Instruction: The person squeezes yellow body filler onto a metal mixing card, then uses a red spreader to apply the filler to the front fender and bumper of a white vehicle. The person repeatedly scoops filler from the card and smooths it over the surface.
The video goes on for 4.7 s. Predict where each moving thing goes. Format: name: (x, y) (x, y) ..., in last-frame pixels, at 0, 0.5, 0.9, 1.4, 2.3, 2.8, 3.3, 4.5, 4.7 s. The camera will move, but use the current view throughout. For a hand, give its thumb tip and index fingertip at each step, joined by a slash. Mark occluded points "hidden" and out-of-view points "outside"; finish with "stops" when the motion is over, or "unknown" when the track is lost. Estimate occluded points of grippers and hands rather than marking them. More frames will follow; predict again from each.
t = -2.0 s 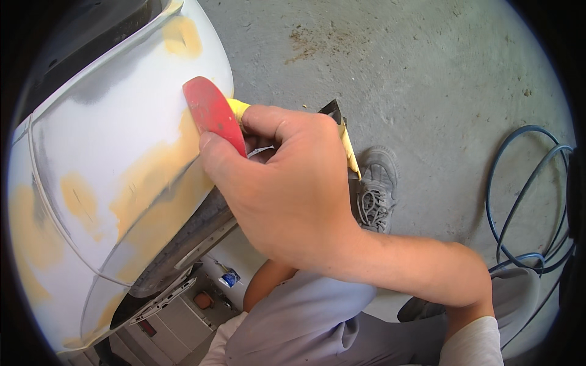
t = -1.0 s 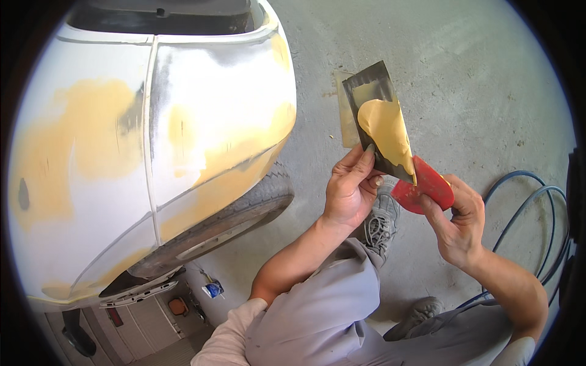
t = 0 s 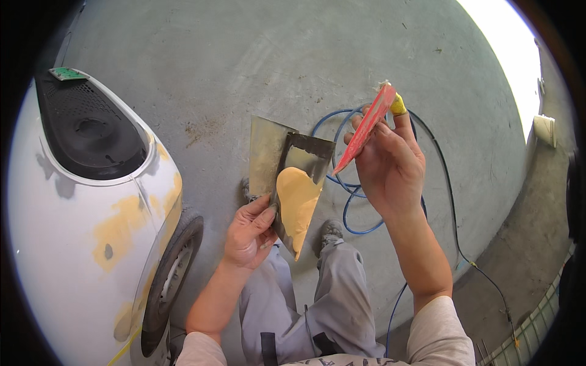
red plastic spreader: (365, 128) (432, 100) outside (231, 11) hidden hidden hidden hidden hidden
dark metal mixing card with yellow filler: (301, 190) (366, 80) outside (148, 38) (132, 5) (80, 68) (113, 49) (140, 29) (141, 31)
stained gray metal scraper blade: (267, 156) (274, 54) (131, 10) (119, 73) (118, 24) (109, 13) hidden hidden (26, 148)
left hand: (266, 212)/(277, 190) (316, 130)/(330, 110) (144, 3)/outside (147, 48)/(152, 47) (136, 26)/(130, 28) (89, 82)/(78, 95) (122, 59)/(123, 64) (149, 43)/(159, 46) (151, 45)/(161, 47)
right hand: (390, 138)/(385, 100) (441, 122)/(439, 76) outside outside (134, 4)/(127, 19) outside/(103, 12) unknown

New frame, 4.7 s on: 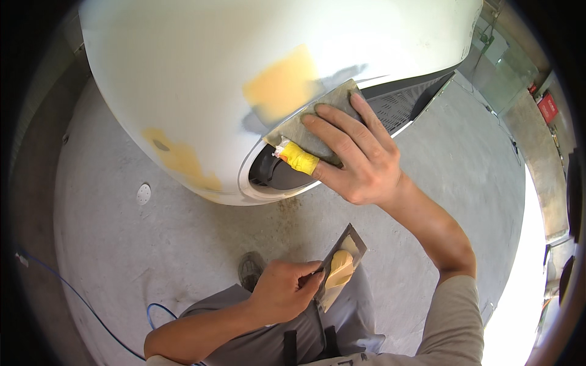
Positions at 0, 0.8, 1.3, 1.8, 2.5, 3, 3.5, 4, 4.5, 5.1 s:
dark metal mixing card with yellow filler: (341, 265) (341, 269) (340, 272) (337, 277) (335, 272) (327, 253) (331, 245) (371, 267) (392, 242) (377, 254)
stained gray metal scraper blade: (314, 124) (281, 101) (272, 86) (306, 137) (292, 124) (396, 200) (375, 244) (376, 249) (419, 273) (400, 263)
left hand: (320, 275)/(314, 280) (319, 276)/(315, 279) (317, 279)/(317, 279) (315, 285)/(313, 283) (312, 279)/(308, 284) (292, 268)/(305, 259) (294, 267)/(315, 258) (358, 275)/(361, 257) (381, 242)/(382, 236) (362, 251)/(369, 248)
right hand: (317, 157)/(311, 151) (288, 158)/(285, 142) (286, 153)/(284, 135) (309, 177)/(299, 167) (293, 175)/(289, 166) (388, 233)/(389, 216) (371, 265)/(368, 256) (386, 244)/(384, 237) (419, 284)/(429, 275) (393, 282)/(396, 269)

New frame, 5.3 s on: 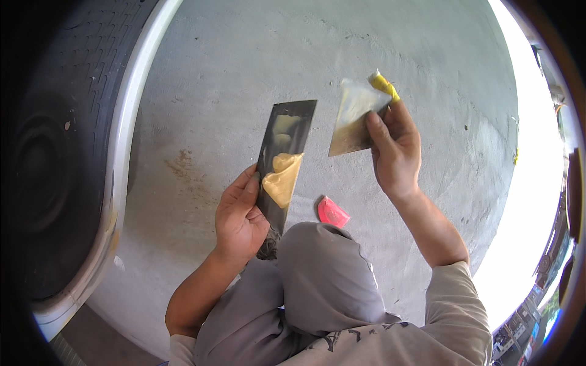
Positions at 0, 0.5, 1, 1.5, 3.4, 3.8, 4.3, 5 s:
red plastic spreader: (332, 212) (332, 212) (329, 210) (358, 204) hidden hidden hidden hidden
dark metal mixing card with yellow filler: (285, 163) (225, 125) (264, 147) (285, 108) hidden hidden hidden outside
stained gray metal scraper blade: (357, 116) (308, 144) (282, 138) (250, 94) hidden hidden hidden outside
left hand: (252, 179)/(269, 158) (223, 168)/(235, 144) (246, 175)/(258, 161) (244, 130)/(263, 120) unknown
right hand: (368, 123)/(363, 98) (320, 142)/(312, 139) (325, 207)/(335, 187) (364, 216)/(369, 209) unknown

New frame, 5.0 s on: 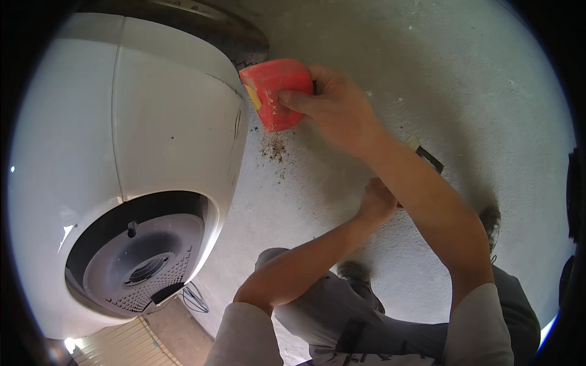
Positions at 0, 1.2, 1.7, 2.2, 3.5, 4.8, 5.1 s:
red plastic spreader: (277, 93) (261, 92) (239, 98) (191, 127) (258, 78) (248, 75) (223, 187)
dark metal mixing card with yellow filler: (428, 161) (416, 190) (417, 193) (415, 193) (417, 187) (417, 183) (413, 196)
stained gray metal scraper blade: (412, 144) (398, 166) (402, 166) (399, 166) (398, 168) (402, 165) (397, 169)
left hand: (406, 182)/(407, 183) (395, 194)/(397, 194) (397, 191)/(402, 194) (398, 192)/(400, 192) (392, 195)/(398, 190) (392, 195)/(396, 193) (395, 191)/(399, 192)
right hand: (284, 101)/(279, 85) (267, 115)/(261, 103) (253, 130)/(248, 117) (227, 148)/(216, 131) (261, 94)/(257, 77) (262, 93)/(246, 72) (247, 171)/(227, 148)

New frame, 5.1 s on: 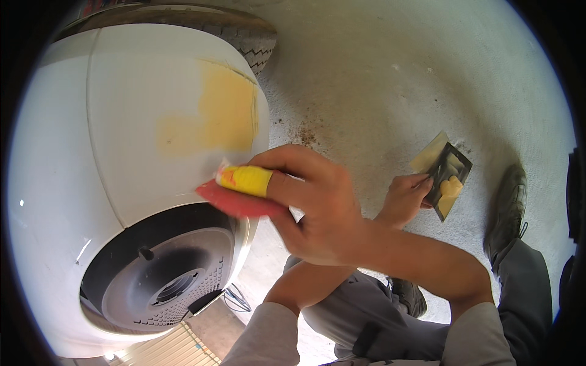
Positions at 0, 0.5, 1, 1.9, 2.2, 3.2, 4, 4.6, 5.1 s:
red plastic spreader: (240, 200) (260, 127) (287, 99) (270, 173) (289, 97) (285, 74) (276, 70) (375, 110) (409, 153)
dark metal mixing card with yellow filler: (449, 180) (447, 181) (448, 180) (449, 181) (447, 179) (449, 176) (449, 173) (423, 144) (391, 115)
stained gray metal scraper blade: (428, 153) (428, 153) (427, 153) (428, 153) (427, 153) (428, 153) (428, 153) (398, 123) (360, 93)
left hand: (430, 178)/(433, 177) (429, 179)/(433, 180) (428, 178)/(433, 181) (429, 178)/(434, 178) (428, 178)/(432, 180) (430, 180)/(432, 180) (427, 178)/(429, 179) (409, 156)/(412, 154) (368, 128)/(368, 122)
right hand: (265, 178)/(237, 157) (277, 142)/(265, 116) (290, 118)/(294, 114) (287, 172)/(266, 149) (292, 113)/(286, 91) (289, 86)/(285, 71) (286, 89)/(267, 70) (379, 138)/(375, 115) (426, 150)/(414, 146)

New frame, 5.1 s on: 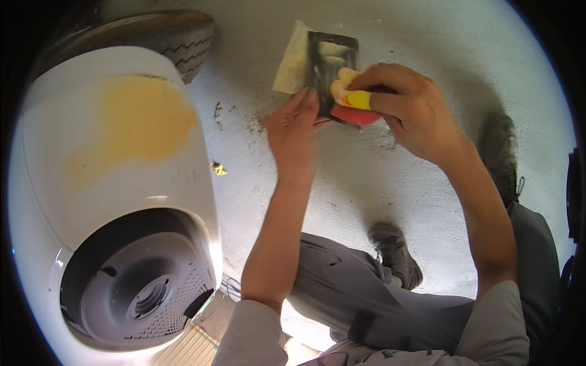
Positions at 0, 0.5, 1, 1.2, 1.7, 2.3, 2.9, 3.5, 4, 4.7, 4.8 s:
red plastic spreader: (357, 112) (231, 134) (221, 175) (224, 119) (234, 141) (175, 204) (221, 118) (222, 109) (182, 185) (210, 117) (209, 120)
dark metal mixing card with yellow filler: (333, 75) (361, 106) (375, 110) (381, 112) (387, 111) (389, 118) (393, 125) (393, 127) (392, 129) (396, 130) (397, 131)
stained gray metal scraper blade: (293, 59) (330, 89) (342, 91) (348, 93) (355, 91) (359, 98) (364, 103) (364, 105) (364, 108) (370, 109) (371, 109)
left hand: (307, 94)/(311, 88) (339, 110)/(346, 109) (354, 112)/(364, 112) (358, 116)/(367, 115) (366, 116)/(375, 115) (367, 121)/(378, 122) (373, 126)/(379, 127) (371, 129)/(379, 130) (371, 133)/(380, 133) (377, 131)/(382, 131) (376, 131)/(383, 132)
right hand: (378, 105)/(362, 102) (234, 133)/(234, 127) (221, 184)/(219, 171) (226, 125)/(223, 122) (229, 151)/(231, 149) (190, 207)/(188, 194) (224, 122)/(223, 117) (218, 122)/(219, 119) (203, 195)/(185, 172) (208, 125)/(209, 114) (208, 134)/(208, 121)

